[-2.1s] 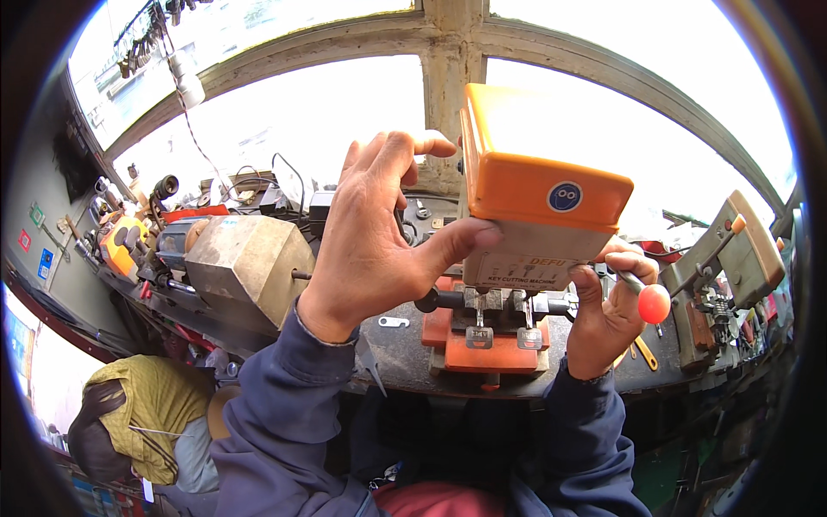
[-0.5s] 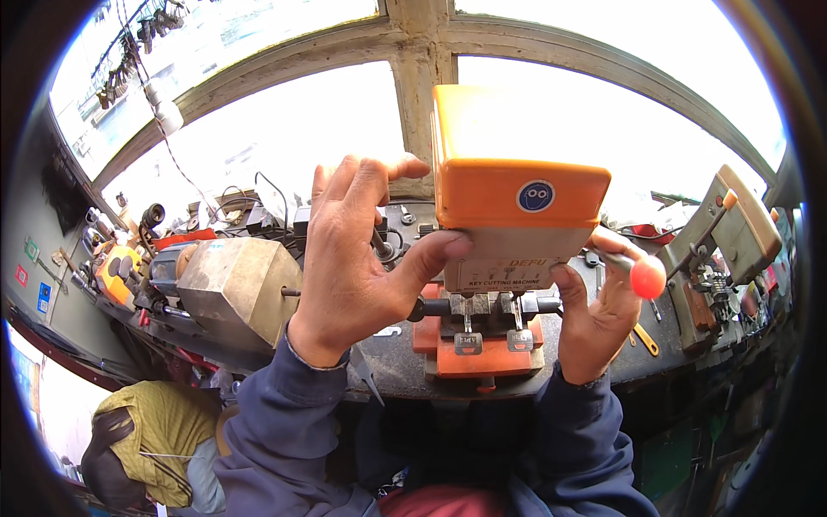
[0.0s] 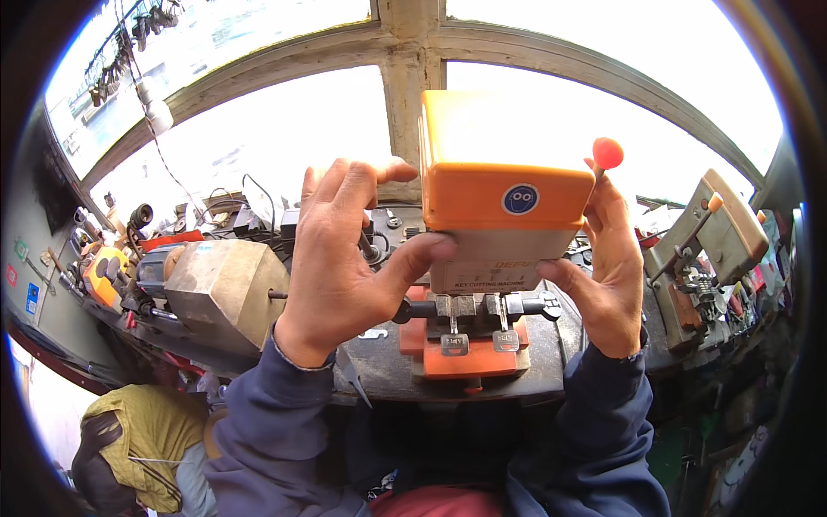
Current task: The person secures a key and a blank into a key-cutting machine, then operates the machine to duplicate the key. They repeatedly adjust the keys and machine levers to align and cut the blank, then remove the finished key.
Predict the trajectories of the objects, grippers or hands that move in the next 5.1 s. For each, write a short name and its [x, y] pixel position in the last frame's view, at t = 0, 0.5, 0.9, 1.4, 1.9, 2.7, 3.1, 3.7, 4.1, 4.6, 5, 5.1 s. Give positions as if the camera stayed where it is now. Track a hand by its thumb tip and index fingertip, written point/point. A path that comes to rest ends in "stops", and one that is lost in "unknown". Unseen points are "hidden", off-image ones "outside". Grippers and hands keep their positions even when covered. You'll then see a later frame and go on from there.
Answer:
feed lever with red ball knob: [606, 156] [619, 265] [618, 295] [620, 299] [617, 309] [620, 302] [627, 271] [616, 308] [615, 308] [625, 252] [615, 309] [616, 308]
right hand: [535, 266]/[581, 168] [537, 264]/[570, 250] [540, 263]/[575, 262] [541, 262]/[576, 264] [540, 265]/[579, 264] [545, 257]/[577, 261] [543, 262]/[576, 246] [543, 258]/[575, 268] [540, 263]/[573, 264] [544, 264]/[572, 237] [540, 259]/[572, 266] [540, 261]/[575, 264]

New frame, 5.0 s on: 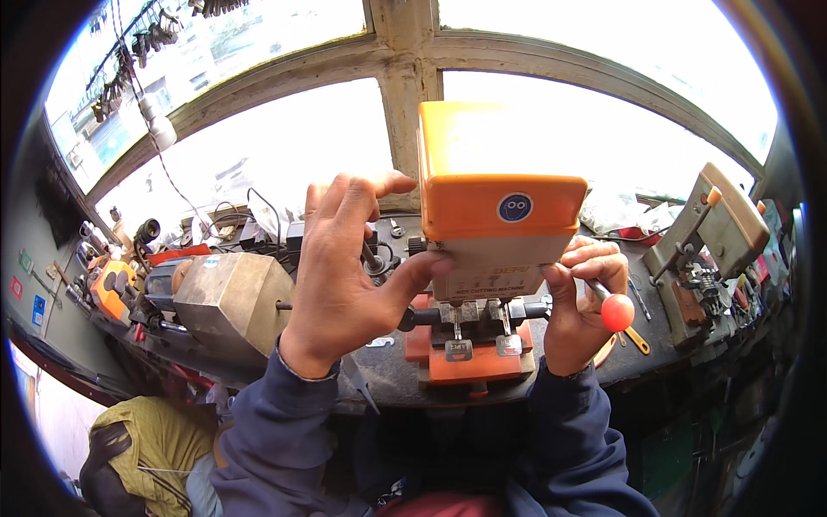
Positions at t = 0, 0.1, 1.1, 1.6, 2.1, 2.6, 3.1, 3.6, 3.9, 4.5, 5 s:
feed lever with red ball knob: [615, 309] [617, 308] [621, 306] [626, 288] [621, 305] [627, 291] [620, 310] [624, 297] [620, 306] [633, 238] [630, 287]
left hand: [452, 266]/[405, 190] [451, 267]/[407, 193] [453, 268]/[411, 185] [451, 267]/[408, 192] [457, 272]/[409, 180] [460, 277]/[407, 173] [463, 284]/[407, 172] [461, 272]/[407, 171] [460, 271]/[409, 179] [464, 282]/[408, 167] [465, 283]/[409, 166]
right hand: [540, 263]/[571, 268] [540, 265]/[575, 266] [546, 266]/[578, 267] [546, 264]/[579, 249] [545, 265]/[578, 266] [548, 266]/[582, 258] [544, 267]/[578, 269] [547, 267]/[580, 266] [547, 265]/[577, 268] [548, 264]/[584, 226] [548, 262]/[583, 259]

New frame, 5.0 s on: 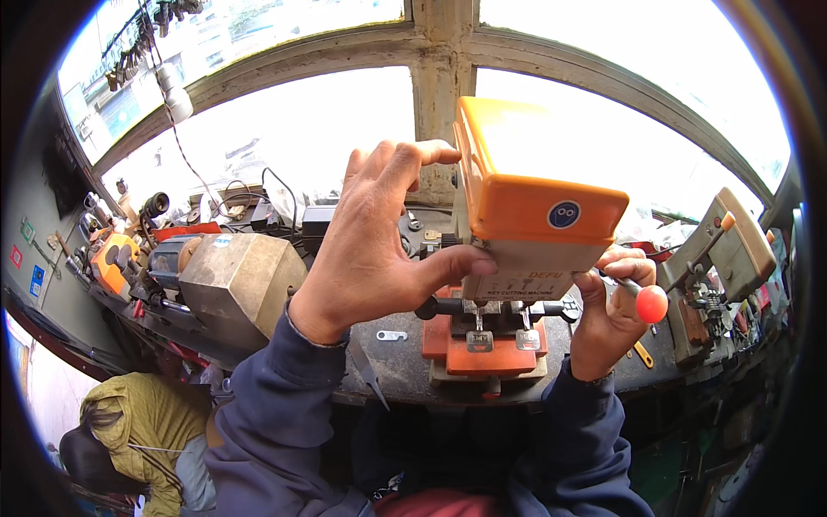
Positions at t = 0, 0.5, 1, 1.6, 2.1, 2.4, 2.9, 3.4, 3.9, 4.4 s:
feed lever with red ball knob: [649, 301] [650, 296] [645, 308] [656, 262] [646, 308] [641, 316] [651, 220] [630, 183] [629, 181] [592, 190]
carriage lever with red ball knob: hidden hidden hidden hidden hidden hidden hidden [407, 226] [408, 222] [360, 227]
left hand: [496, 284]/[448, 160] [494, 283]/[447, 159] [493, 279]/[447, 162] [491, 284]/[448, 156] [492, 277]/[445, 163] [500, 261]/[446, 157] [500, 236]/[452, 147] [374, 153]/[450, 154] [372, 156]/[447, 151] [357, 239]/[374, 215]
right hand: [573, 270]/[608, 270] [573, 270]/[607, 263] [573, 271]/[604, 268] [570, 271]/[606, 252] [573, 271]/[606, 273] [570, 271]/[604, 280] [578, 266]/[612, 223] [578, 264]/[615, 208] [574, 261]/[612, 208] [517, 328]/[536, 305]

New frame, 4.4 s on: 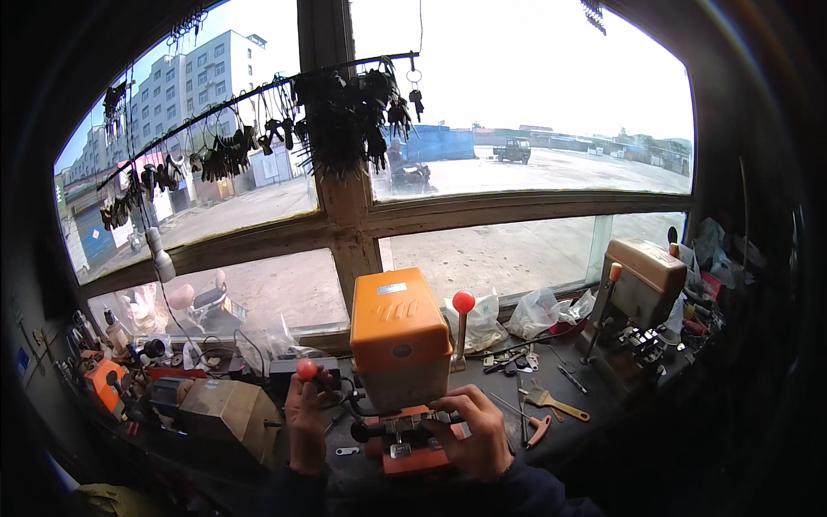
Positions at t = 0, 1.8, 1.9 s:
carriage lever with red ball knob: [309, 374] [362, 356] [362, 356]
left hand: [307, 381]/[317, 364] [389, 399]/[391, 406] [389, 399]/[391, 406]
right hand: [430, 425]/[436, 405] [415, 446]/[418, 432] [415, 446]/[418, 431]

